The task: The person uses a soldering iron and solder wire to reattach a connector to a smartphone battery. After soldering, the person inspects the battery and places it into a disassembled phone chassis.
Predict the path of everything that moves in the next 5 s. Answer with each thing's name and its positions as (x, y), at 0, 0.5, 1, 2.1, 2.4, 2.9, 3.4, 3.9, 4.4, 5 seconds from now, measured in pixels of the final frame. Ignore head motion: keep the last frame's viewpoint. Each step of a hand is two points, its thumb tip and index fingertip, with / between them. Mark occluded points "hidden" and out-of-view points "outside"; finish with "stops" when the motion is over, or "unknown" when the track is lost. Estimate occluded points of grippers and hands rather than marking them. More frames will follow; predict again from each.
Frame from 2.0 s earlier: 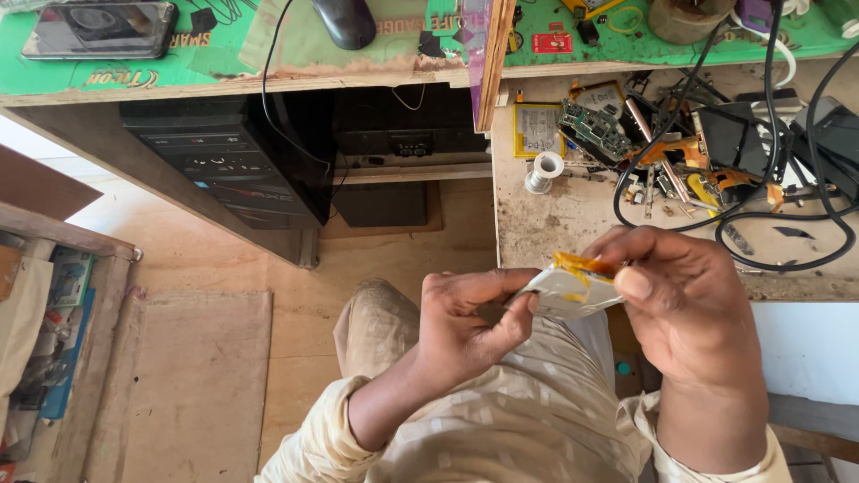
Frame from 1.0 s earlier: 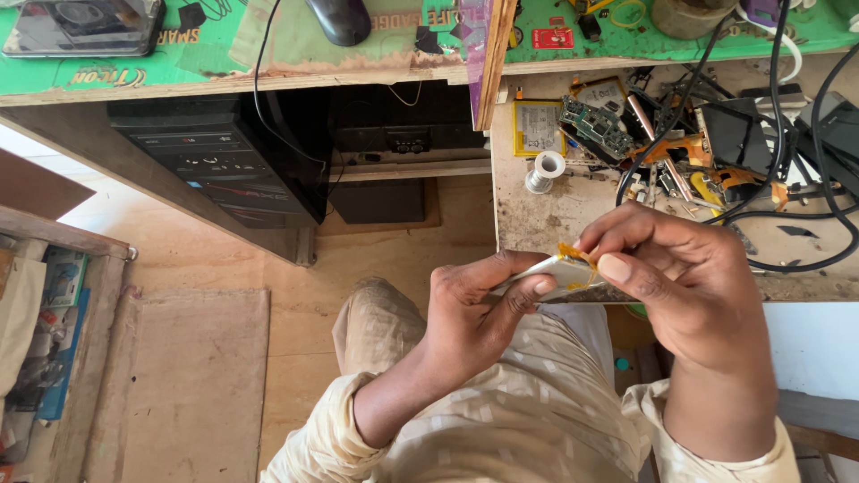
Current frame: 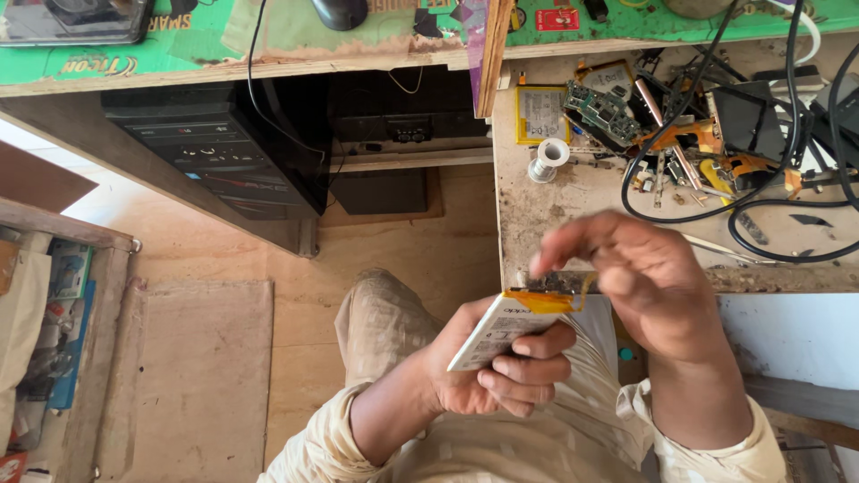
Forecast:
white Oppo phone battery with yellow tape: (507, 329) (508, 326) (515, 328) (509, 332) (520, 337) (520, 339) (517, 336) (518, 337) (533, 337) (546, 324)
left hand: (533, 293)/(507, 347) (525, 271)/(507, 355) (534, 273)/(509, 358) (533, 272)/(511, 358) (540, 284)/(515, 366) (540, 282)/(515, 366) (539, 280)/(513, 364) (540, 279)/(516, 364) (532, 335)/(543, 271) (531, 324)/(541, 307)
right hand: (613, 278)/(565, 244) (564, 286)/(554, 277) (572, 274)/(554, 279) (562, 293)/(566, 289) (571, 286)/(555, 293) (567, 303)/(563, 304) (560, 308)/(558, 299) (574, 311)/(562, 299) (572, 310)/(568, 304) (607, 310)/(583, 300)

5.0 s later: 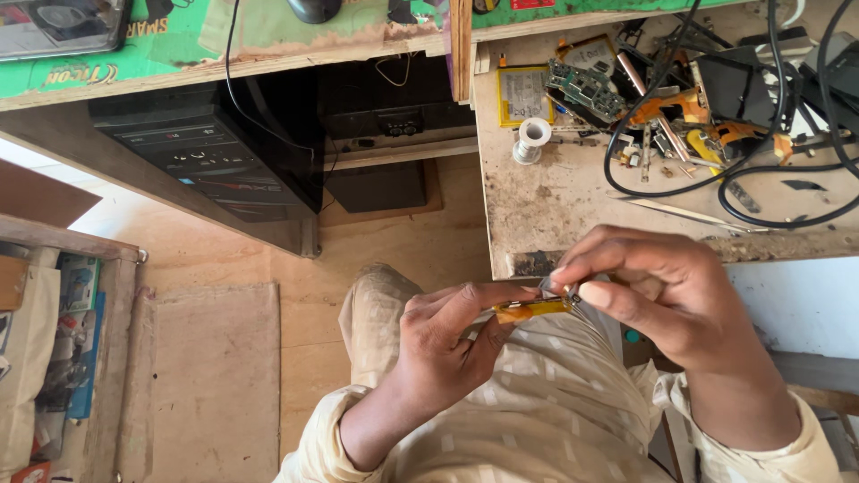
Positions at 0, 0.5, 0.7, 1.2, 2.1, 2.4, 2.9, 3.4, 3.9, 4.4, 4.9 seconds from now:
white Oppo phone battery with yellow tape: (532, 309) (522, 311) (523, 307) (540, 325) (518, 320) (529, 341) (528, 349) (528, 334) (524, 329) (509, 339) (517, 326)
left hand: (517, 309)/(524, 291) (511, 313)/(511, 295) (510, 308)/(512, 291) (503, 316)/(526, 304) (522, 319)/(515, 309) (528, 343)/(517, 334) (533, 349)/(521, 340) (517, 330)/(514, 313) (520, 326)/(513, 313) (507, 338)/(498, 326) (516, 326)/(504, 316)
right hand: (591, 290)/(569, 283) (623, 313)/(625, 313) (633, 338)/(635, 335) (611, 323)/(603, 296) (599, 325)/(570, 281) (564, 340)/(567, 316) (577, 342)/(586, 319) (583, 345)/(587, 324) (570, 327)/(582, 320) (566, 344)/(569, 335) (570, 335)/(578, 330)

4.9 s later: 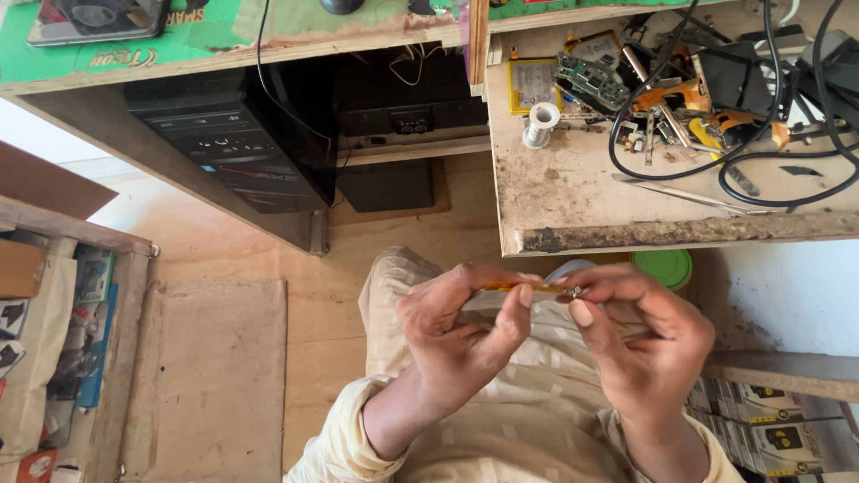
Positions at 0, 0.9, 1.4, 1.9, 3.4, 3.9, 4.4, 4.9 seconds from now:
white Oppo phone battery with yellow tape: (526, 290) (520, 299) (544, 297) (546, 308) (551, 297) (545, 298) (543, 294) (538, 300)
left hand: (526, 285)/(514, 276) (527, 287)/(519, 280) (546, 297)/(506, 229) (550, 309)/(523, 256) (549, 294)/(533, 283) (541, 285)/(531, 279) (545, 285)/(530, 280) (529, 279)/(524, 271)
right hand: (576, 301)/(584, 298) (592, 288)/(587, 291) (592, 314)/(614, 313) (568, 310)/(587, 299) (568, 299)/(587, 280) (603, 305)/(596, 295) (592, 299)/(597, 293) (597, 307)/(597, 299)

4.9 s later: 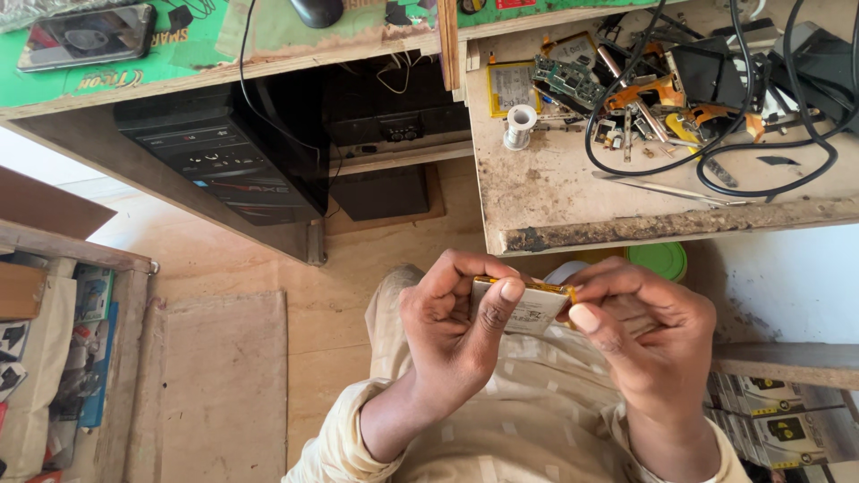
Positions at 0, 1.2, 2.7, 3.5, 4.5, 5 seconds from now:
white Oppo phone battery with yellow tape: (523, 303) (522, 315) (522, 320) (538, 295) (549, 292) (550, 305)
left hand: (513, 284)/(508, 275) (516, 286)/(516, 279) (530, 305)/(513, 286) (543, 299)/(527, 291) (553, 320)/(534, 273) (525, 288)/(534, 276)
right hand: (582, 308)/(582, 300) (602, 314)/(612, 273) (596, 314)/(588, 307) (565, 301)/(575, 292) (524, 322)/(557, 272) (522, 330)/(576, 289)

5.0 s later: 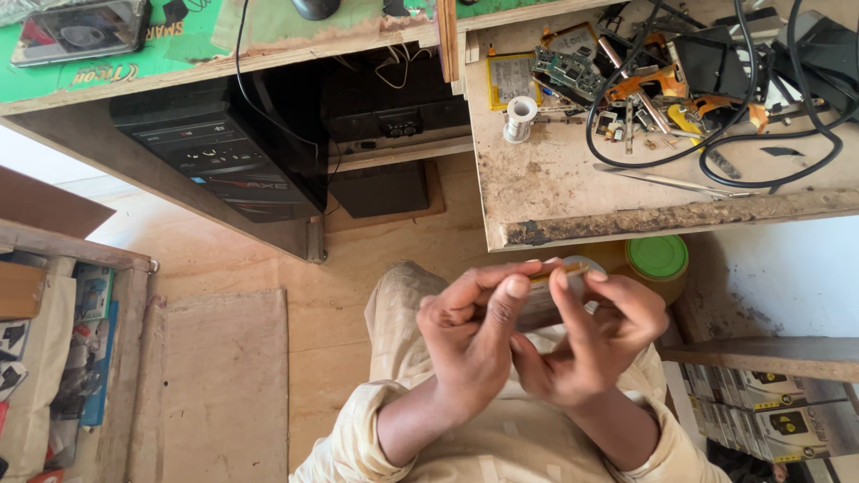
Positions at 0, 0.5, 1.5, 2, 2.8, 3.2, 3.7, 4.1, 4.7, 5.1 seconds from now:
white Oppo phone battery with yellow tape: (545, 294) (533, 309) (511, 308) (502, 312) (483, 325) (497, 309) (509, 314) (503, 305) (497, 271) (403, 218)
left hand: (521, 278)/(529, 266) (513, 268)/(532, 271) (492, 281)/(479, 271) (481, 309)/(459, 257) (455, 282)/(482, 301) (482, 289)/(489, 290) (504, 296)/(494, 295) (500, 292)/(494, 294) (472, 252)/(487, 245) (360, 174)/(383, 197)
right hand: (517, 319)/(571, 278) (565, 291)/(569, 281) (545, 292)/(545, 281) (530, 295)/(529, 290) (468, 362)/(483, 353) (516, 335)/(540, 307) (549, 313)/(549, 298) (544, 308)/(546, 295) (546, 251)/(552, 236) (451, 198)/(454, 181)

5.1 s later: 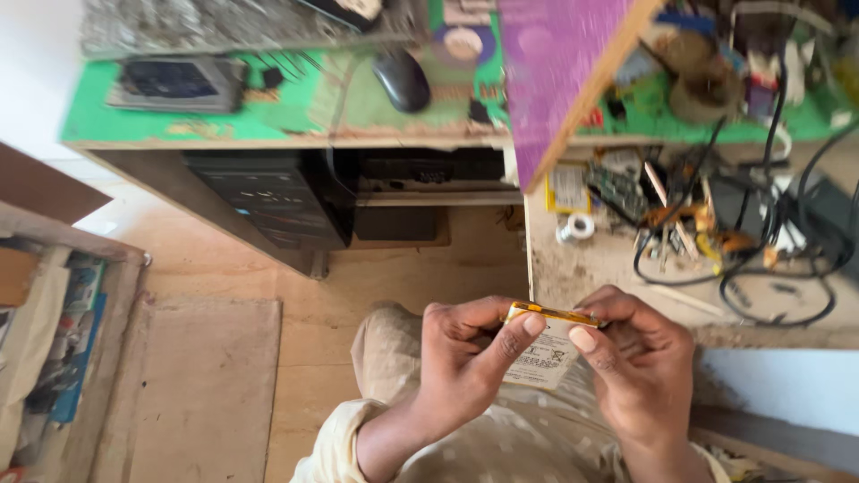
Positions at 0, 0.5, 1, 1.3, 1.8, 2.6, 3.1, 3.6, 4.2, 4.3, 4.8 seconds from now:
white Oppo phone battery with yellow tape: (542, 347) (280, 381) (101, 420) (64, 368) (22, 332) outside outside outside outside outside outside
left hand: (535, 319)/(536, 331) (201, 362)/(260, 360) outside/(2, 427) outside outside outside outside outside outside outside outside
right hand: (579, 337)/(582, 321) (327, 326)/(324, 308) (154, 353)/(153, 341) (106, 314)/(108, 305) (23, 294)/(31, 290) outside outside outside outside outside outside

